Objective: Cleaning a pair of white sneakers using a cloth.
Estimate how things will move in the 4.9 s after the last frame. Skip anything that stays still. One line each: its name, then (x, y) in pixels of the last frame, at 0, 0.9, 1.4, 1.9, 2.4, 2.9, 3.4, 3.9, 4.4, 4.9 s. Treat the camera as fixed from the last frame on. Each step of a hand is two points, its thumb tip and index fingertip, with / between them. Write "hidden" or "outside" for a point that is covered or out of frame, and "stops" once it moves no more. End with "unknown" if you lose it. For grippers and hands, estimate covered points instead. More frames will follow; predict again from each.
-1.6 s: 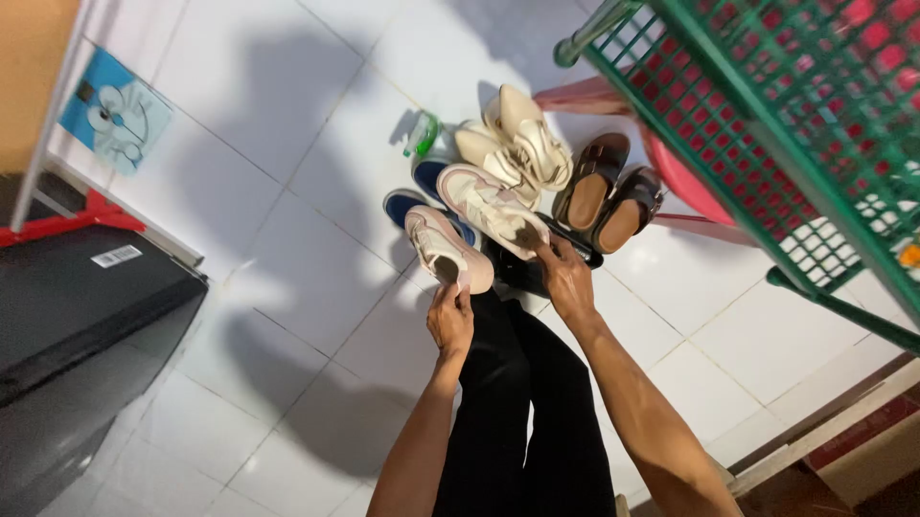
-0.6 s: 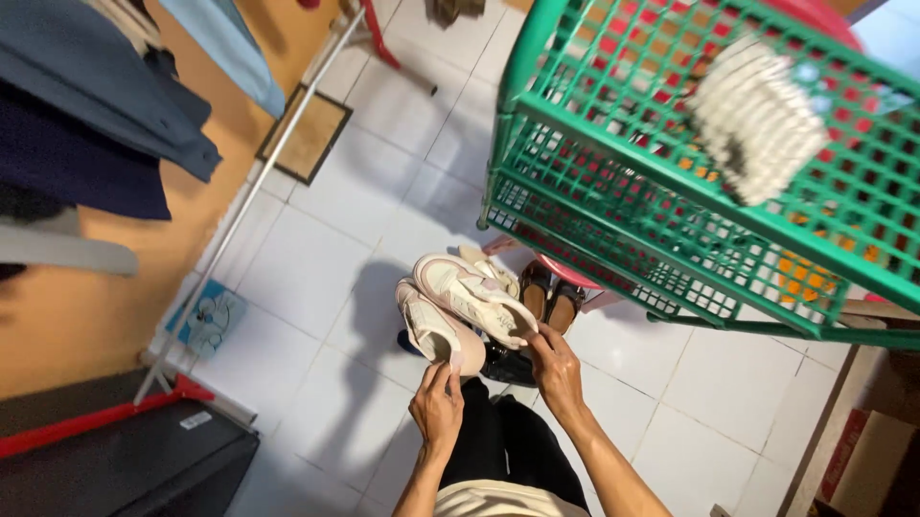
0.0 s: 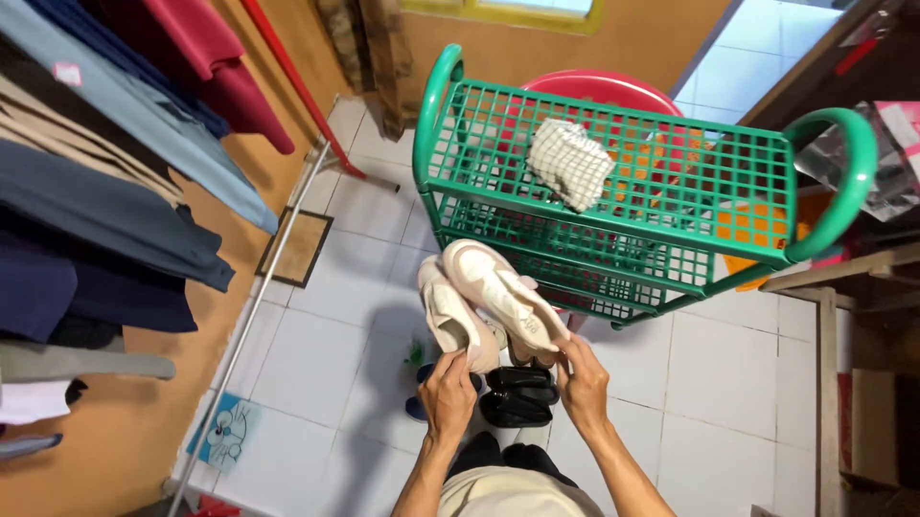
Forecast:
white and pink sneaker: (453, 316) (459, 229) (455, 213) (583, 201) stops
white and pink sneaker: (505, 297) (552, 289) (553, 288) (546, 277) (572, 259) (576, 268) (574, 275) (586, 272) (626, 304) (636, 298)
checkered cloth: (569, 162) (569, 162) (569, 162) (569, 162) (569, 162) (569, 162) (624, 124) (695, 144) (716, 255) (706, 311)
left hand: (464, 361)/(466, 350) (449, 252)/(459, 246) (440, 240)/(453, 228) (455, 246)/(440, 221) (526, 253)/(568, 237) (538, 255)/(584, 250) (539, 254)/(591, 258) (549, 251)/(602, 259) (599, 270)/(646, 290) (614, 267)/(660, 285)
right hand: (560, 357)/(557, 340) (598, 346)/(603, 334) (606, 349)/(610, 336) (603, 348)/(609, 336) (609, 353)/(622, 342) (676, 183)/(708, 157) (619, 142)/(669, 113) (679, 172)/(697, 143) (687, 291)/(704, 259) (679, 340)/(690, 315)

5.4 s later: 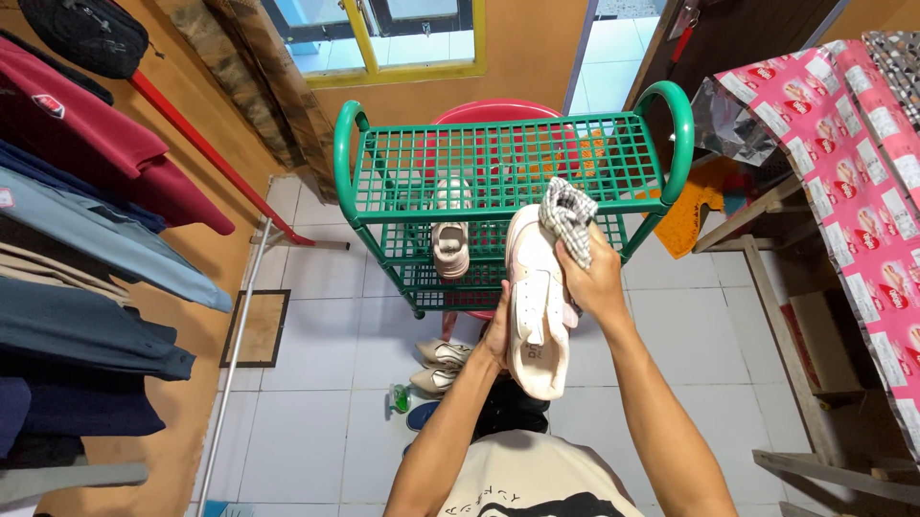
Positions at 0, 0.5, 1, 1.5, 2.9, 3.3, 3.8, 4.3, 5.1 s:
white and pink sneaker: (536, 302) (524, 280) (541, 294) (520, 273) (542, 294) (547, 302) (539, 320) (535, 302) (547, 296)
checkered cloth: (569, 218) (565, 300) (591, 230) (571, 318) (576, 268) (557, 256) (570, 281) (569, 304) (629, 276)
left hand: (502, 280)/(559, 288) (490, 263)/(544, 260) (502, 272)/(552, 276) (497, 265)/(544, 263) (513, 272)/(561, 279) (518, 278)/(564, 285) (520, 287)/(565, 297) (505, 278)/(561, 290) (513, 276)/(561, 284)
right hand: (558, 243)/(559, 225) (556, 328)/(550, 304) (582, 252)/(587, 229) (560, 348)/(558, 321) (566, 303)/(575, 276) (575, 278)/(566, 265) (574, 266)/(580, 204) (582, 306)/(577, 285) (625, 281)/(622, 267)

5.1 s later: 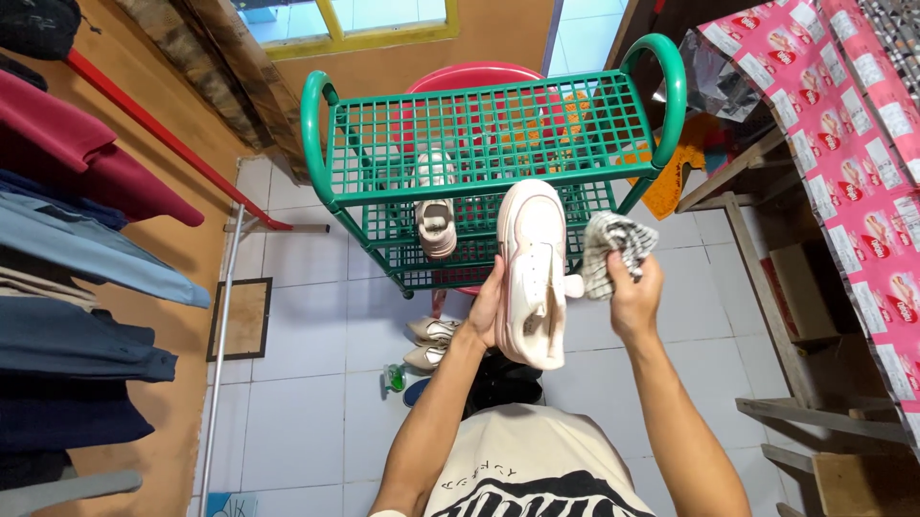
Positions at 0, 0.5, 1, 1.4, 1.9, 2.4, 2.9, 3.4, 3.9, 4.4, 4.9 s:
white and pink sneaker: (532, 273) (547, 281) (538, 252) (557, 264) (543, 242) (555, 274) (544, 243) (547, 268) (531, 264) (532, 247) (531, 261)
checkered cloth: (614, 248) (557, 215) (541, 298) (595, 204) (541, 277) (577, 193) (540, 270) (576, 193) (528, 240) (509, 301) (535, 202)
left hand: (496, 256)/(546, 260) (523, 258)/(549, 255) (513, 248)/(513, 228) (532, 253)/(519, 228) (513, 251)/(542, 250) (520, 250)/(532, 246) (519, 251)/(532, 235) (517, 254)/(517, 231) (493, 254)/(522, 243) (464, 243)/(521, 229) (467, 250)/(532, 236)
right hand: (610, 253)/(607, 239) (551, 240)/(550, 205) (560, 332)/(533, 288) (583, 231)/(595, 191) (540, 305)/(531, 273) (566, 227)/(571, 187) (550, 298)/(537, 267) (579, 230)/(577, 187) (541, 264)/(525, 234) (523, 326)/(508, 299) (555, 246)/(530, 204)

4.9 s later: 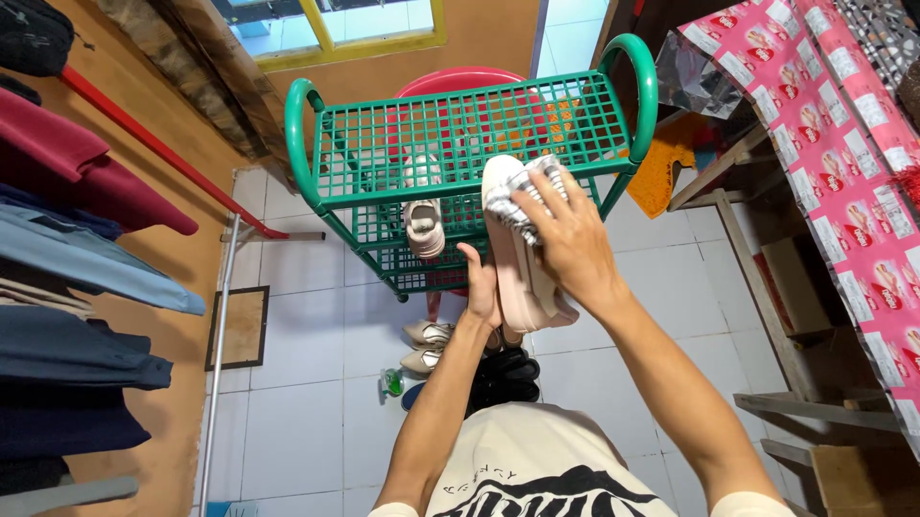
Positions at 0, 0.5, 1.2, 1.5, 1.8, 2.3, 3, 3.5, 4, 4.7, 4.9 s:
white and pink sneaker: (523, 254) (513, 232) (509, 227) (492, 224) (511, 213) (489, 227) (508, 242) (512, 255) (524, 276) (528, 284) (519, 285)
checkered cloth: (523, 194) (518, 273) (552, 319) (578, 301) (536, 262) (542, 318) (571, 276) (624, 262) (536, 244) (561, 187) (546, 206)
left hand: (459, 245)/(524, 231) (448, 240)/(516, 234) (497, 232)/(506, 216) (489, 232)/(499, 220) (500, 230)/(510, 217) (459, 220)/(485, 206) (463, 227)/(523, 212) (469, 236)/(529, 227) (493, 249)/(539, 243) (489, 254)/(550, 256) (477, 255)/(542, 255)
right hand: (544, 236)/(519, 195) (511, 299)/(500, 270) (568, 342)/(542, 319) (594, 338)/(571, 300) (541, 293)/(524, 256) (576, 342)/(541, 316) (565, 297)/(564, 259) (619, 287)/(619, 247) (564, 289)/(537, 240) (571, 216)/(563, 178) (556, 238)/(547, 198)

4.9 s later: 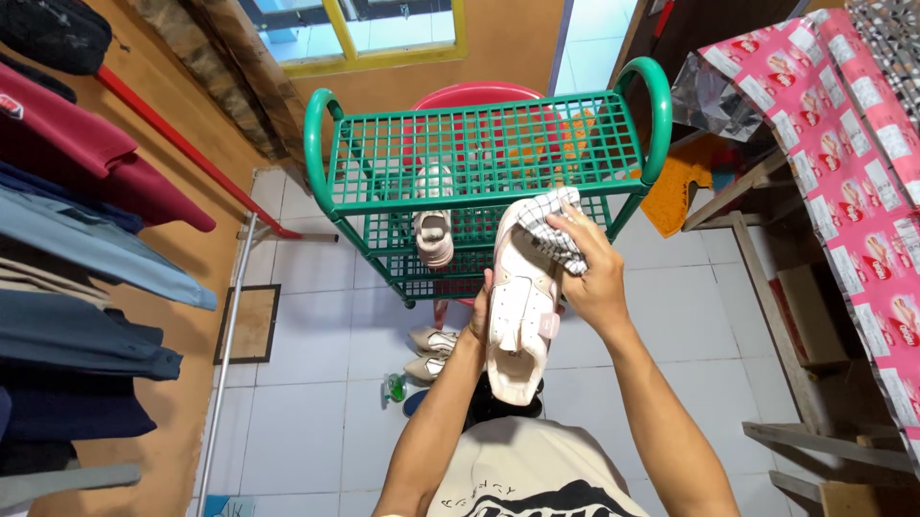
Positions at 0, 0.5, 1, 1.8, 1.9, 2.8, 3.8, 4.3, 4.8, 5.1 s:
white and pink sneaker: (523, 302) (503, 282) (507, 282) (497, 273) (493, 269) (488, 267) (505, 273) (519, 279) (508, 272) (526, 283)
checkered cloth: (552, 225) (536, 289) (559, 208) (525, 308) (520, 323) (519, 312) (547, 284) (573, 267) (603, 265) (596, 218)
left hand: (482, 269)/(547, 272) (483, 273)/(535, 256) (498, 286)/(532, 249) (485, 326)/(513, 265) (475, 280)/(518, 252) (476, 271)/(498, 253) (472, 256)/(519, 246) (483, 254)/(534, 251) (467, 247)/(530, 243) (483, 254)/(552, 260)
right hand: (561, 257)/(553, 218) (557, 320)/(533, 281) (572, 239)/(559, 199) (549, 347)/(525, 301) (548, 362)/(522, 317) (550, 343)/(519, 303) (554, 300)/(547, 258) (574, 277)/(573, 253) (606, 271)/(599, 250) (594, 239)/(597, 204)

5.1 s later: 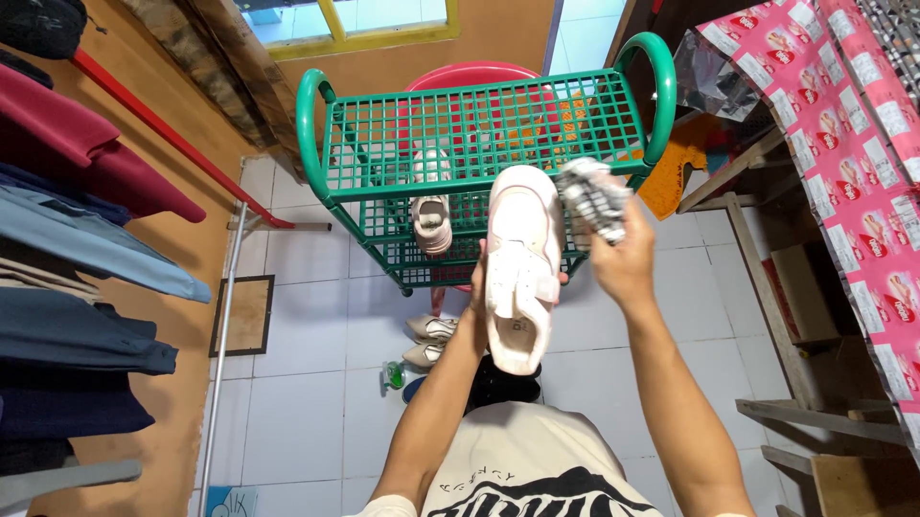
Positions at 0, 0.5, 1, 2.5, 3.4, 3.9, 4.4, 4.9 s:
white and pink sneaker: (522, 267) (508, 263) (494, 254) (532, 268) (534, 276) (543, 272) (513, 241) (516, 238)
checkered cloth: (592, 200) (545, 269) (550, 333) (603, 228) (530, 263) (556, 188) (525, 260) (531, 318)
left hand: (477, 238)/(548, 243) (476, 240)/(532, 233) (475, 239)/(522, 235) (487, 235)/(548, 232) (517, 261)/(536, 250) (510, 243)/(551, 243) (481, 239)/(519, 234) (479, 219)/(490, 199)
right hand: (591, 221)/(594, 185) (560, 296)/(550, 253) (587, 355)/(547, 314) (598, 236)/(606, 210) (545, 288)/(509, 265) (579, 210)/(563, 170) (516, 286)/(498, 265) (548, 337)/(516, 322)

